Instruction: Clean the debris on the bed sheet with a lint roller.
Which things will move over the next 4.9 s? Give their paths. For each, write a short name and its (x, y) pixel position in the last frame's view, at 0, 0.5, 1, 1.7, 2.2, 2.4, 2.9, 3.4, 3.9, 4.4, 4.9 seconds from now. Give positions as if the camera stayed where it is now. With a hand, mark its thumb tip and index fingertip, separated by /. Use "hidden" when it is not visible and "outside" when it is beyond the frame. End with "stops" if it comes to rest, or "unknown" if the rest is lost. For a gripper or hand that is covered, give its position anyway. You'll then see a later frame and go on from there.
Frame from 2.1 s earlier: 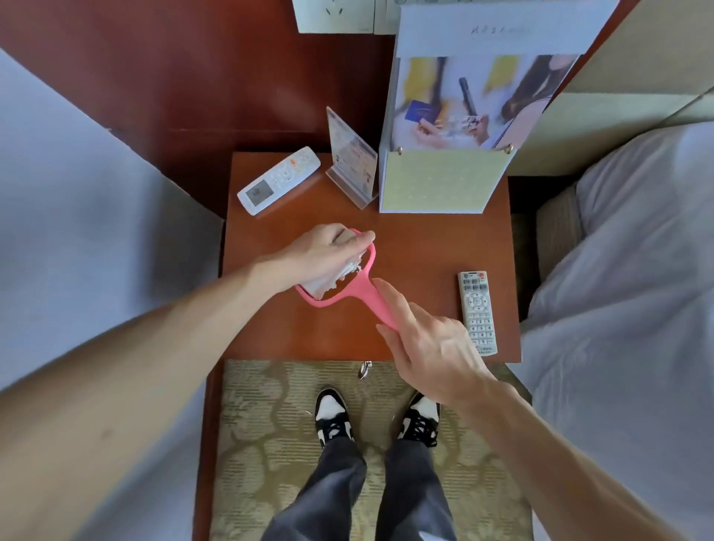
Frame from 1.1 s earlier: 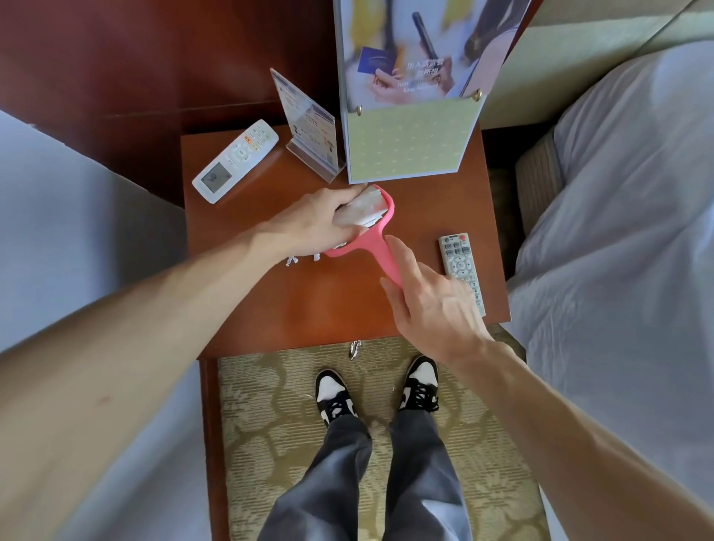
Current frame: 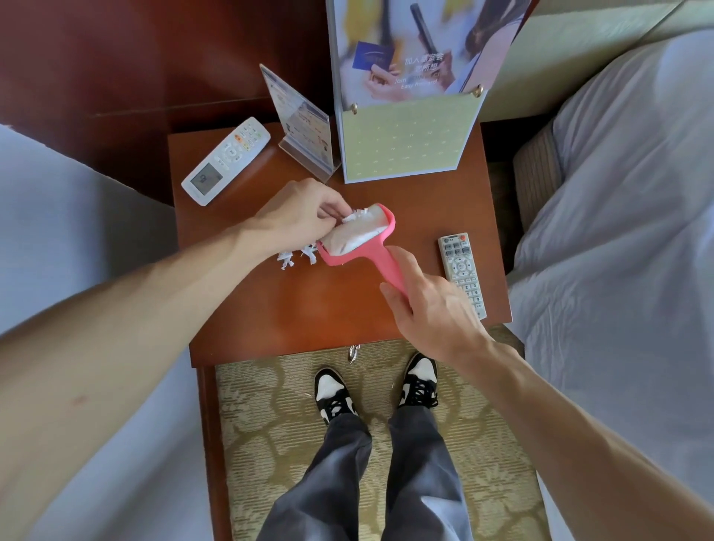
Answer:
pink lint roller: (367, 244) (352, 251) (356, 253) (360, 245) (368, 231) (369, 230) (363, 235) stops
left hand: (332, 219)/(350, 211) (344, 248)/(358, 199) (343, 225)/(348, 213) (367, 230)/(358, 213) (358, 233)/(351, 217) (356, 222)/(349, 213) (347, 244)/(349, 211) (350, 237)/(348, 218) (331, 208)/(333, 208) (333, 224)/(330, 221) (355, 235)/(354, 218)
right hand: (388, 282)/(389, 247) (375, 288)/(374, 253) (380, 292)/(380, 255) (382, 289)/(383, 249) (388, 276)/(392, 238) (387, 274)/(392, 237) (384, 280)/(387, 242) stops

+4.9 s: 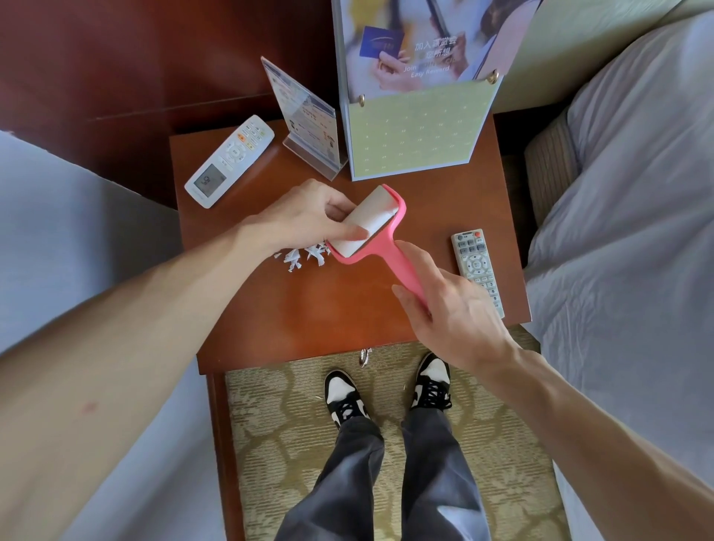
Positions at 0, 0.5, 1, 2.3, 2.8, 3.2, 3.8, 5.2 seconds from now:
pink lint roller: (378, 238) (372, 243) (372, 253) (381, 236) (525, 201) outside outside outside
left hand: (365, 234)/(363, 216) (371, 232)/(374, 196) (362, 213)/(359, 186) (366, 234)/(371, 201) (483, 159)/(460, 180) outside outside outside
right hand: (400, 284)/(401, 241) (398, 291)/(397, 246) (395, 297)/(395, 257) (401, 287)/(407, 244) (526, 254)/(543, 215) outside outside outside

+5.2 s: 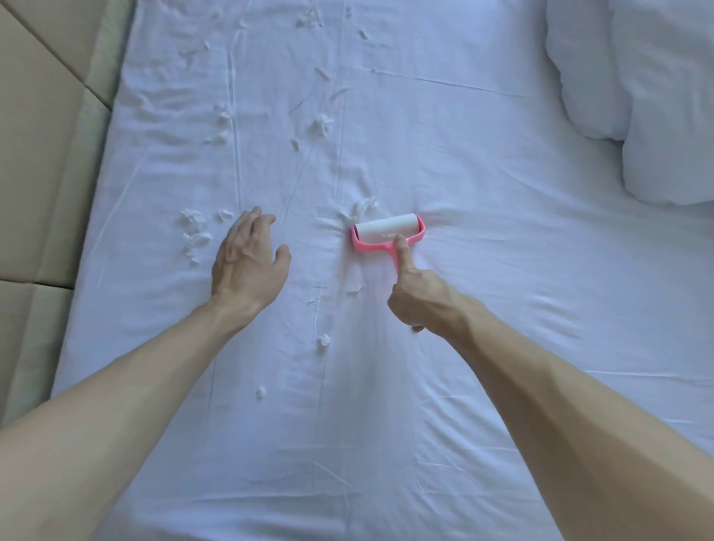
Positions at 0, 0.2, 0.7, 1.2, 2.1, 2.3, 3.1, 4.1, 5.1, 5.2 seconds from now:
pink lint roller: (389, 239) (382, 208) (357, 120) (340, 62) outside outside (280, 80) (169, 334) (190, 164) (194, 153)
left hand: (278, 244)/(263, 216) (276, 213)/(258, 186) (262, 145)/(239, 119) (267, 46)/(247, 15) outside outside (243, 84)/(232, 61) (112, 281)/(111, 264) (145, 172)/(143, 153) (153, 153)/(149, 133)
right hand: (413, 294)/(400, 231) (400, 262)/(391, 201) (371, 174)/(366, 118) (345, 114)/(352, 64) (332, 8)/outside (331, 2)/outside (291, 135)/(303, 79) (160, 404)/(166, 346) (177, 223)/(193, 163) (181, 212)/(196, 150)

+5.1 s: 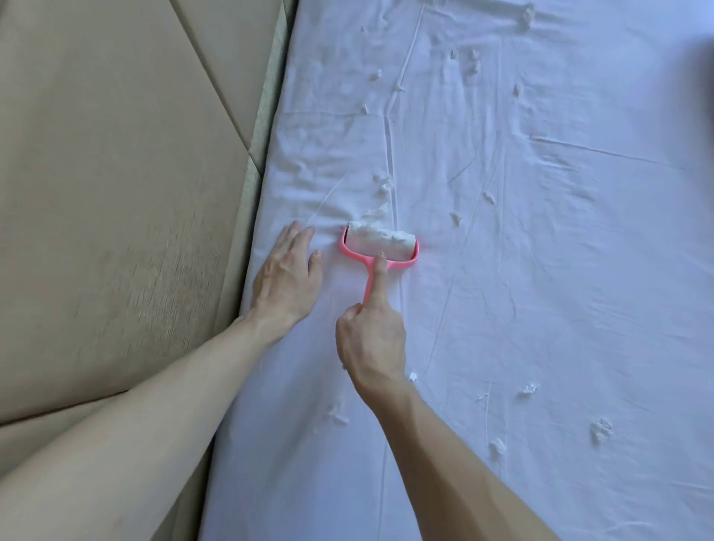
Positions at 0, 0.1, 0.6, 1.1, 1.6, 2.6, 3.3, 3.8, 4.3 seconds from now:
pink lint roller: (378, 254) (380, 241) (393, 164) (397, 89) (399, 24) (465, 269) (543, 504) outside (518, 491)
left hand: (313, 250)/(305, 225) (318, 228)/(309, 203) (327, 160)/(318, 129) (335, 107)/(325, 75) (335, 99)/(328, 68) (361, 170)/(337, 163) (395, 401)/(371, 362) (435, 528)/(419, 474) (411, 466)/(414, 474)
right hand: (361, 317)/(378, 251) (364, 303)/(380, 236) (380, 222)/(390, 158) (387, 143)/(399, 83) (394, 78)/(403, 19) (444, 329)/(479, 276) outside/(568, 519) outside outside/(534, 492)

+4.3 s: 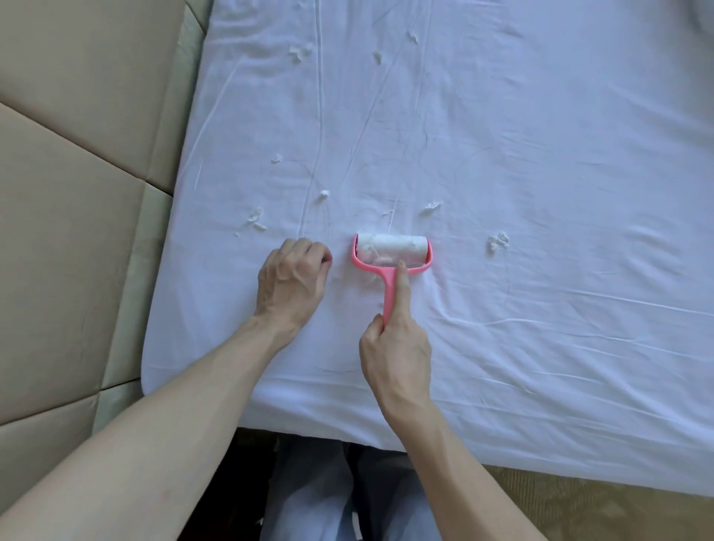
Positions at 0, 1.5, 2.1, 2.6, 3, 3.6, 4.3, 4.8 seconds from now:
pink lint roller: (392, 261) (417, 15) outside outside outside outside (397, 148) (264, 531)
left hand: (318, 266)/(318, 269) (337, 5)/outside outside outside outside outside (304, 55)/(306, 91) outside/(146, 476)
right hand: (384, 319)/(404, 260) (411, 71)/(428, 9) outside outside outside (405, 35)/outside (432, 225)/(419, 141) (358, 530)/(283, 526)

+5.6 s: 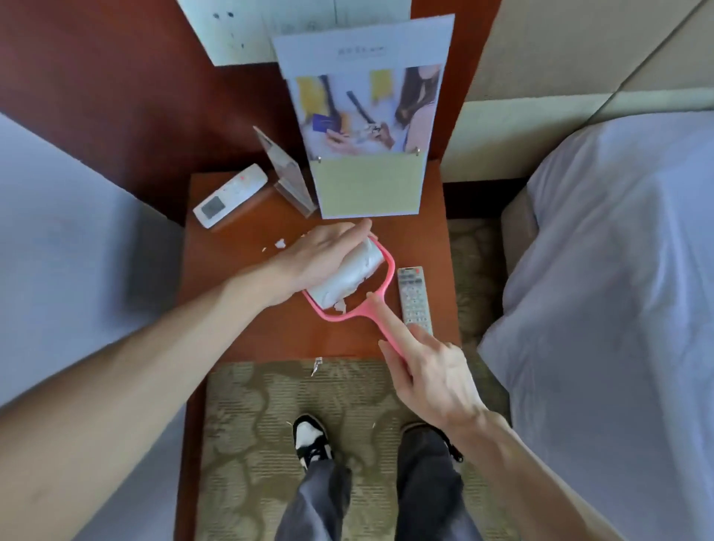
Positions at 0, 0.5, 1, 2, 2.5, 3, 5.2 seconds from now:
pink lint roller: (359, 293) (289, 308) (305, 273) (314, 268) (318, 263) (328, 249) (331, 248)
left hand: (368, 219)/(378, 239) (312, 263)/(279, 283) (312, 226)/(314, 223) (314, 238)/(329, 236) (322, 235)/(315, 247) (331, 256)/(332, 235) (333, 205)/(310, 223)
right hand: (386, 339)/(376, 292) (325, 340)/(309, 300) (338, 303)/(320, 266) (334, 305)/(321, 264) (341, 298)/(328, 261) (345, 288)/(335, 245) (348, 288)/(335, 249)

